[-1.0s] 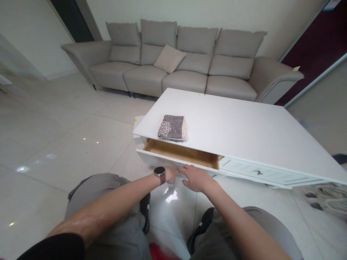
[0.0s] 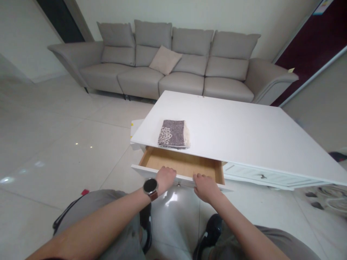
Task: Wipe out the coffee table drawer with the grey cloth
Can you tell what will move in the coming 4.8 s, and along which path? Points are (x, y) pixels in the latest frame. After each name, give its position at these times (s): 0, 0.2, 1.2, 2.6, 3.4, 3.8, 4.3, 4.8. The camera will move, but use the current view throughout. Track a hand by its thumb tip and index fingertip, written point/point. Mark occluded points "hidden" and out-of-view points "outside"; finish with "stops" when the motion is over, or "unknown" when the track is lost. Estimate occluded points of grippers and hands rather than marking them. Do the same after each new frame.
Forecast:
white wooden coffee table drawer: (182, 166) (181, 167) (181, 169) (179, 179) stops
left hand: (172, 176)/(173, 177) (172, 178)/(172, 181) (177, 182)/(176, 185) (172, 204)/(173, 200) (169, 217)/(172, 206) (170, 218)/(172, 206) (171, 217)/(172, 206) (170, 220)/(173, 205)
right hand: (197, 186)/(195, 180) (197, 186)/(194, 183) (196, 187)/(193, 189) (192, 208)/(190, 207) (188, 213)/(188, 214) stops

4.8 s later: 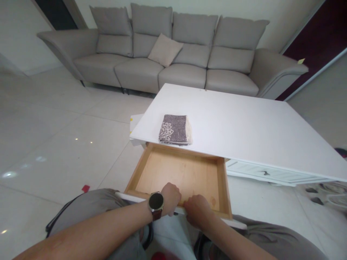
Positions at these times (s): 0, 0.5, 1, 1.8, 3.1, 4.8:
grey patterned cloth: (175, 129) (175, 129) (175, 129) (175, 129) (175, 130) (187, 166)
left hand: (172, 217)/(174, 203) (172, 216)/(174, 203) (172, 215)/(174, 204) (172, 216)/(174, 202) (163, 147)/(171, 139) (189, 217)/(193, 206)
right hand: (189, 212)/(189, 211) (190, 212)/(189, 211) (190, 211)/(189, 211) (190, 212)/(190, 211) (189, 214)/(189, 211) (183, 169)/(179, 163)

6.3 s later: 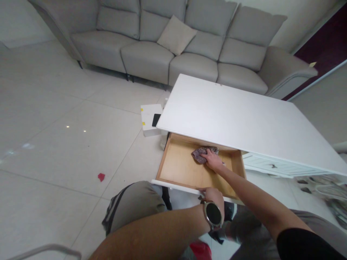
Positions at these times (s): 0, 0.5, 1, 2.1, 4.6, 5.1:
grey patterned cloth: (204, 155) (183, 142) (193, 145) (187, 144) (192, 159) (207, 155)
right hand: (206, 160)/(200, 155) (178, 146)/(173, 144) (188, 147)/(185, 146) (183, 145)/(180, 143) (191, 166)/(187, 158) (198, 159)/(199, 151)

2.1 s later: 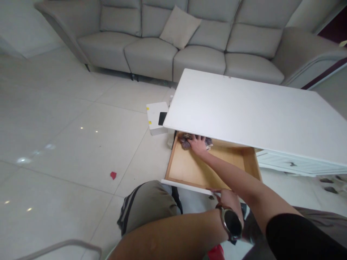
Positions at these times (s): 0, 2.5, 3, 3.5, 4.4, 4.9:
grey patterned cloth: (195, 142) (201, 157) (216, 152) (197, 150) (235, 176) (229, 157)
left hand: (226, 203)/(228, 200) (233, 202)/(233, 195) (232, 202)/(232, 195) (233, 204)/(234, 198) (233, 199)/(233, 194) (234, 199)/(232, 195)
right hand: (191, 143)/(188, 141) (199, 164)/(195, 156) (207, 157)/(208, 149) (193, 159)/(190, 150) (232, 185)/(228, 170) (222, 160)/(223, 150)

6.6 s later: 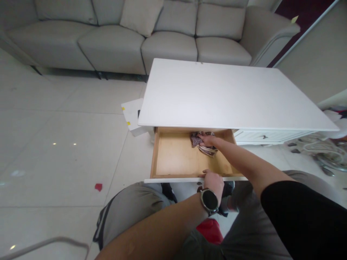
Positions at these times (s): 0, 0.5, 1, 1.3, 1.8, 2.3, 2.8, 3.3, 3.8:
grey patterned cloth: (203, 141) (199, 147) (189, 162) (185, 153) (183, 142) (214, 143) (182, 141) (171, 143) (171, 160)
right hand: (200, 145)/(197, 136) (197, 155)/(192, 145) (192, 171)/(183, 163) (183, 158)/(179, 150) (180, 147)/(177, 139) (209, 147)/(209, 139) (178, 149)/(175, 141) (164, 152)/(162, 144) (172, 169)/(164, 164)

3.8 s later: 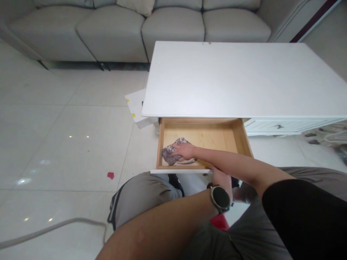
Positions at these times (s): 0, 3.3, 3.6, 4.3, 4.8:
grey patterned cloth: (177, 152) (174, 144) (186, 139) (224, 143) (245, 133)
right hand: (179, 161)/(171, 155) (176, 153)/(170, 147) (190, 146)/(183, 141) (227, 147)/(224, 145) (250, 142)/(244, 135)

